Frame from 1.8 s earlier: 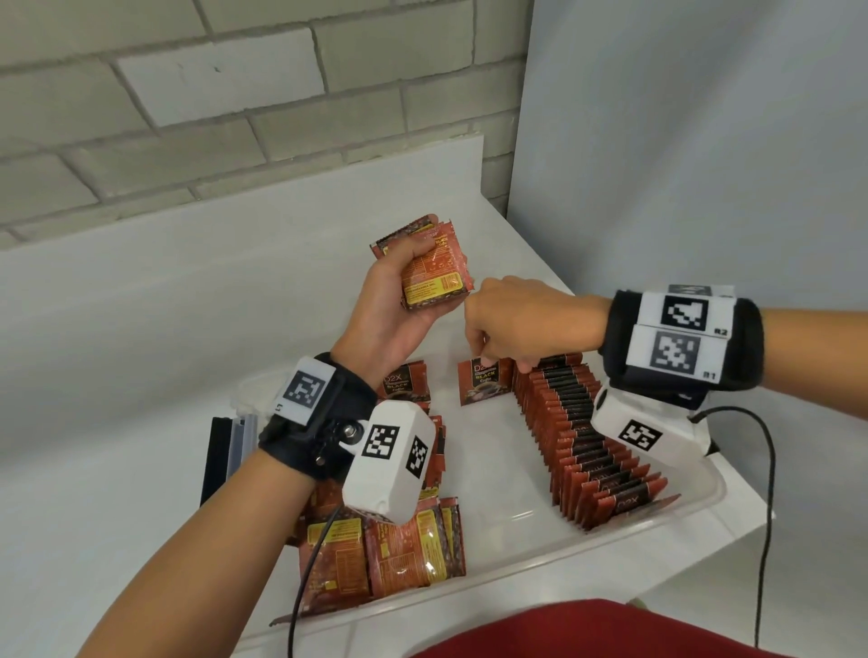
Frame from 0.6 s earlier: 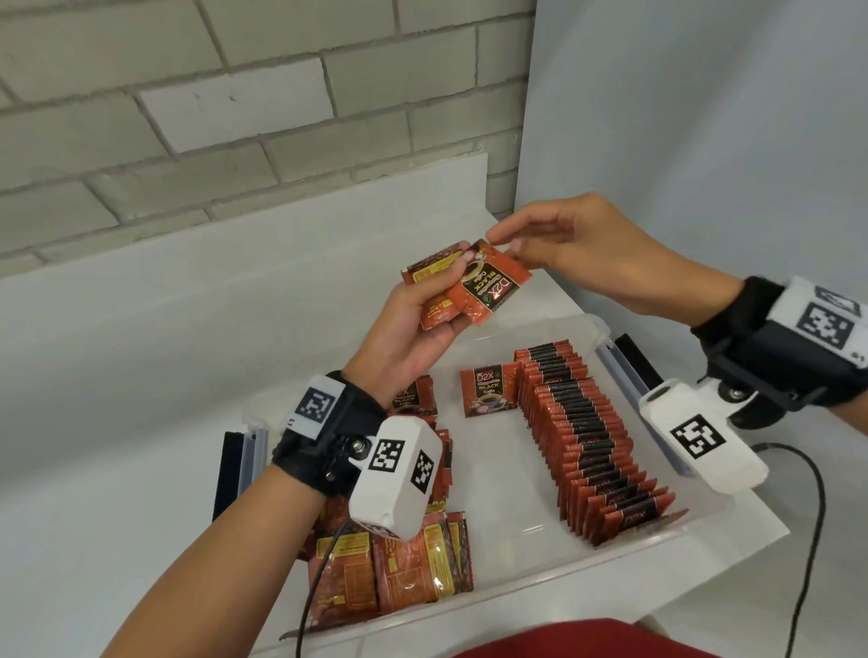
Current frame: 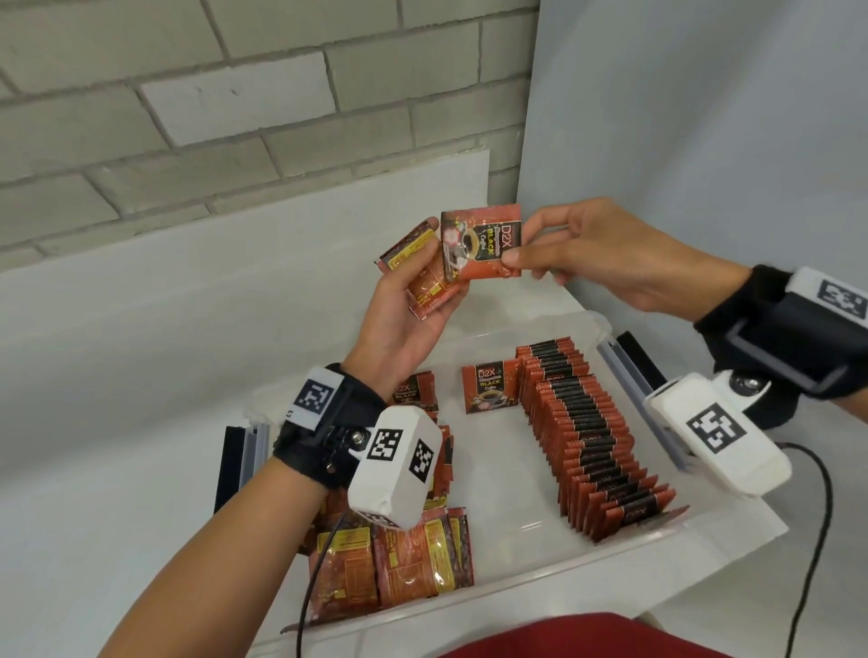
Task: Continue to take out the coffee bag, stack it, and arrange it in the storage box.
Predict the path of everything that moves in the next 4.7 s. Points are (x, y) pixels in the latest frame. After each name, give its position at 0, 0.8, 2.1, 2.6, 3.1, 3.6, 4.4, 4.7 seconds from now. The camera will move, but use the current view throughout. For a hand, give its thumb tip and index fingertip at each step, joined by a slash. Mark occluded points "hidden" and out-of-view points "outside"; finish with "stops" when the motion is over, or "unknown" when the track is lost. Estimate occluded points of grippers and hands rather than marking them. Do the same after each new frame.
small stack of orange coffee bags: (420, 269) (426, 268) (436, 259) hidden hidden hidden hidden hidden
red and black coffee bag: (480, 243) (490, 390) (501, 434) (501, 434) (501, 434) (507, 437) hidden hidden
red and black coffee bag: hidden hidden hidden (470, 239) (492, 245) (528, 364) (507, 391) (491, 383)
left hand: (440, 245)/(448, 232) (446, 253)/(445, 249) (452, 233)/(476, 237) (475, 271)/(479, 242) (490, 292)/(486, 249) (479, 466)/(509, 460) (447, 405)/(484, 390) (439, 381)/(481, 359)
right hand: (503, 258)/(511, 254) (496, 378)/(498, 377) (464, 273)/(460, 266) (507, 237)/(494, 216) (517, 235)/(513, 241) (531, 344)/(529, 337) (507, 376)/(502, 371) (502, 355)/(491, 356)

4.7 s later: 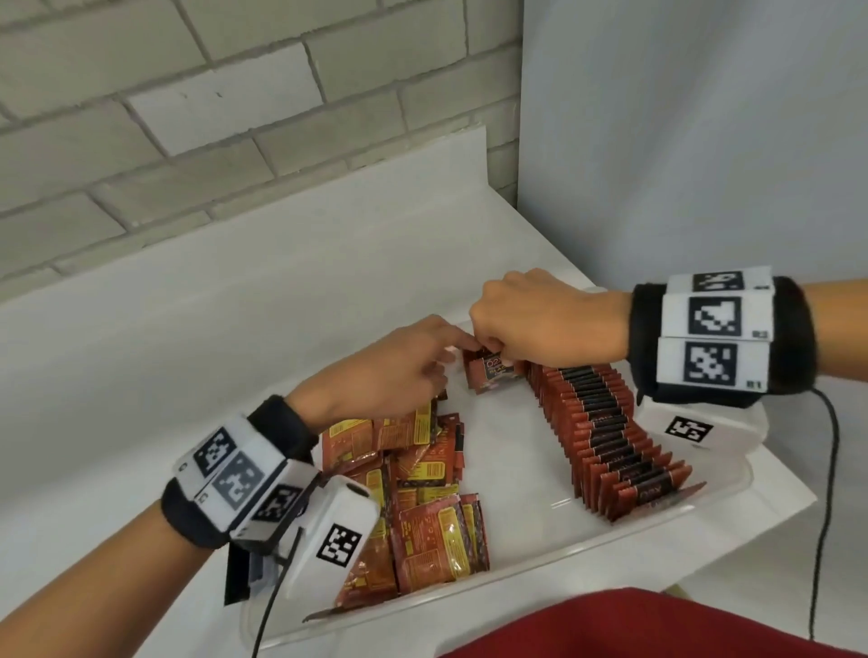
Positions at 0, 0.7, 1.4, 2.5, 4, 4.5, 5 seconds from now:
left hand: (443, 371)/(484, 345) (470, 422)/(507, 391) (473, 430)/(474, 404) (583, 507)/(642, 464) (565, 481)/(578, 442) (556, 461)/(579, 417) (462, 414)/(490, 382)
right hand: (505, 339)/(493, 342) (511, 323)/(506, 339) (510, 339)/(527, 328) (645, 496)/(645, 479) (638, 378)/(594, 402) (625, 408)/(554, 350) (515, 387)/(479, 381)

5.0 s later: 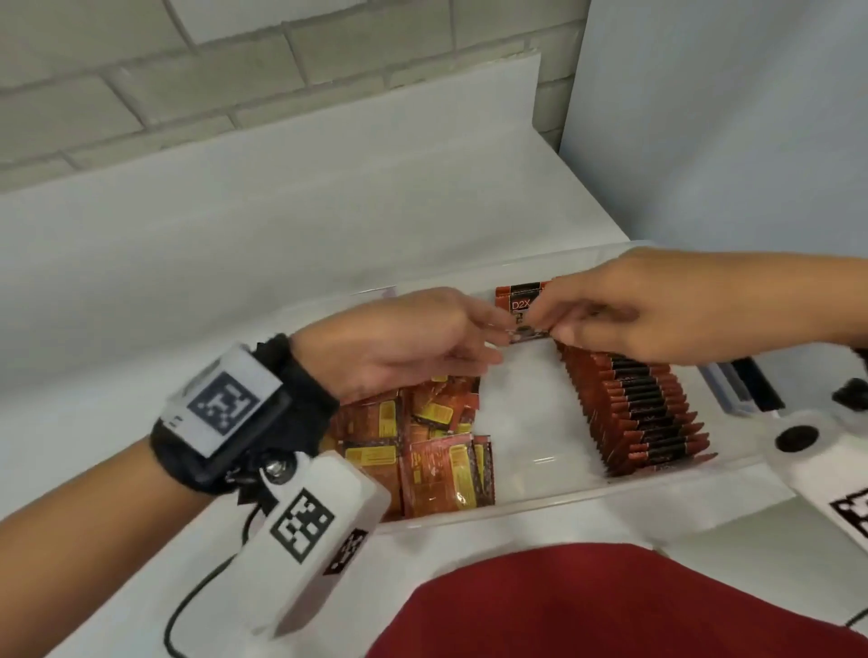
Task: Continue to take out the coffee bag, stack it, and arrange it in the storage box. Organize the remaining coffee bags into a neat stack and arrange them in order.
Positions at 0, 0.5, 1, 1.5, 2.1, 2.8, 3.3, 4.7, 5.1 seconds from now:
thick bunch of orange coffee bags: (414, 407) (384, 396) (387, 392) (395, 402) (365, 374) (456, 120) (457, 112) (452, 129) (454, 148)
left hand: (488, 353)/(519, 326) (380, 410)/(402, 354) (380, 421)/(400, 381) (373, 459)/(388, 424) (377, 362)/(394, 363) (426, 96)/(446, 119) (511, 230)/(455, 82) (453, 169)/(444, 127) (446, 173)/(456, 158)
right hand: (551, 329)/(511, 320) (452, 465)/(444, 430) (431, 422)/(422, 398) (451, 490)/(437, 422) (416, 403)/(402, 394) (464, 137)/(449, 129) (474, 136)/(430, 132) (487, 124)/(528, 148) (490, 145)/(505, 119)

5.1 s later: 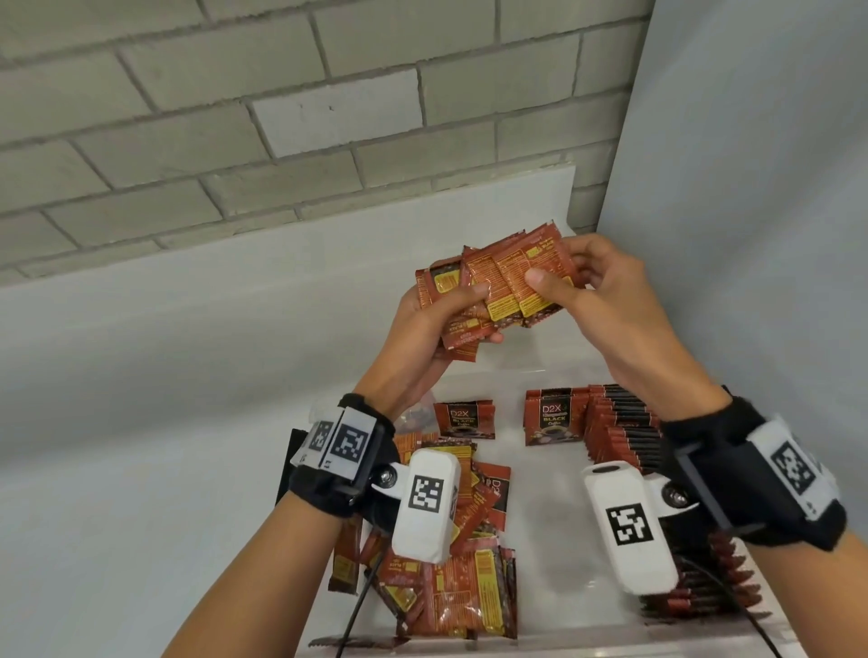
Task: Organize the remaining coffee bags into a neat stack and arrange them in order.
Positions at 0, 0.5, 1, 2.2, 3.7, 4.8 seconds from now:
thick bunch of orange coffee bags: (494, 285) (493, 294) (500, 290) (487, 305) (491, 321) (461, 305)
left hand: (484, 287)/(494, 271) (489, 290)/(501, 291) (466, 284)/(497, 281) (498, 270)/(527, 262) (504, 291)/(528, 311) (470, 274)/(493, 274)
right hand: (527, 265)/(541, 242) (526, 277)/(533, 255) (535, 271)/(549, 253) (503, 290)/(464, 293) (457, 365)/(464, 275) (545, 269)/(522, 266)

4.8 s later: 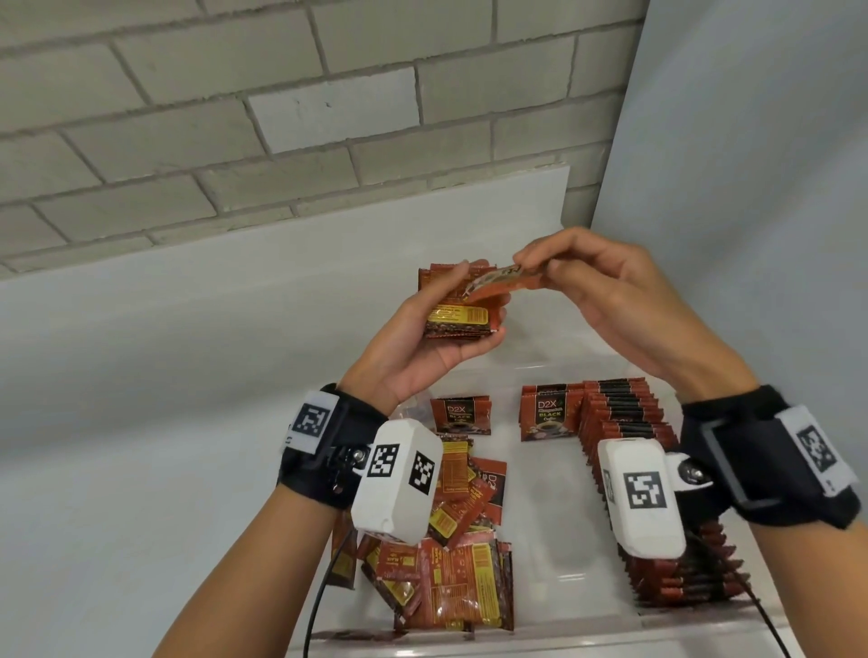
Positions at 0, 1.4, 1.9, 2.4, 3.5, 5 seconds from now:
thick bunch of orange coffee bags: (458, 301) (440, 292) (450, 295) (456, 294) (459, 304) (446, 292)
red and black coffee bag: (499, 281) (545, 420) (545, 418) (547, 420) (550, 423) hidden
red and black coffee bag: hidden hidden hidden hidden (515, 308) (548, 425)
left hand: (468, 270)/(490, 270) (451, 273)/(458, 268) (466, 285)/(466, 261) (476, 286)/(475, 264) (492, 295)/(492, 258) (454, 269)/(457, 252)
right hand: (542, 266)/(520, 263) (553, 402)/(553, 401) (556, 410)/(554, 407) (557, 403)/(560, 403) (542, 292)/(515, 285) (554, 420)/(559, 418)

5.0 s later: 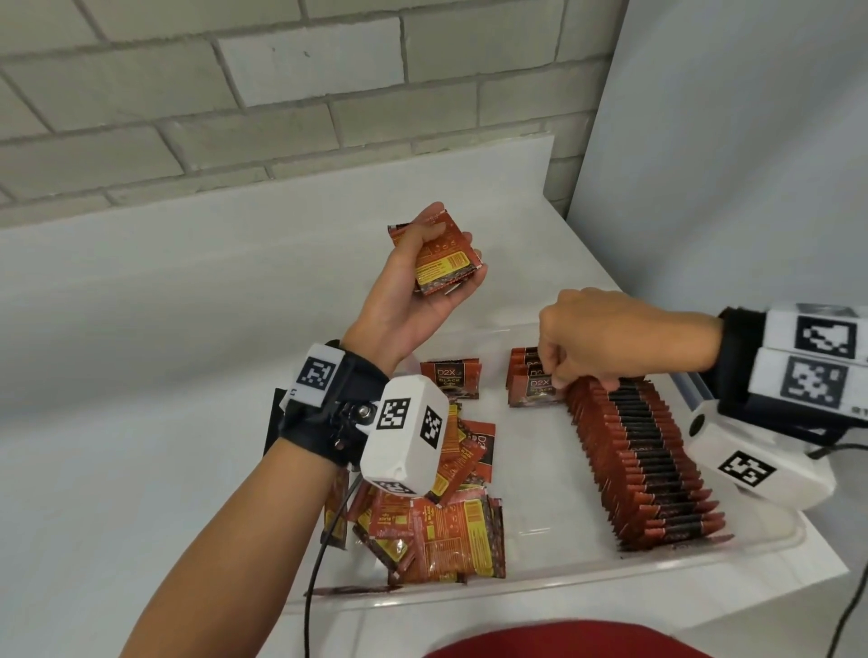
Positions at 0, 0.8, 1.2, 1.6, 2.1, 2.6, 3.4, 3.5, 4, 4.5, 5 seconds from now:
thick bunch of orange coffee bags: (437, 252) (450, 258) (458, 255) (454, 257) (464, 267) (440, 251) (439, 249) (437, 249) (438, 251) (440, 252) (451, 252)
red and black coffee bag: hidden (458, 260) (469, 258) (482, 254) (513, 237) (496, 255) (528, 406) (541, 443) (541, 389) stops
left hand: (446, 229)/(448, 211) (459, 242)/(463, 234) (472, 247)/(473, 234) (489, 250)/(502, 236) (457, 215)/(499, 246) (471, 234)/(489, 225) (446, 220)/(462, 227) (444, 220)/(461, 227) (450, 221)/(463, 229) (460, 238)/(464, 231) (471, 242)/(471, 233)
right hand: (543, 381)/(547, 378) (545, 375)/(553, 367) (546, 366)/(554, 362) (503, 259)/(508, 239) (513, 240)/(504, 229) (531, 219)/(519, 208) (536, 402)/(537, 395) (544, 437)/(551, 429) (551, 365)/(564, 361) (549, 364)/(563, 354) (543, 376)/(547, 358)

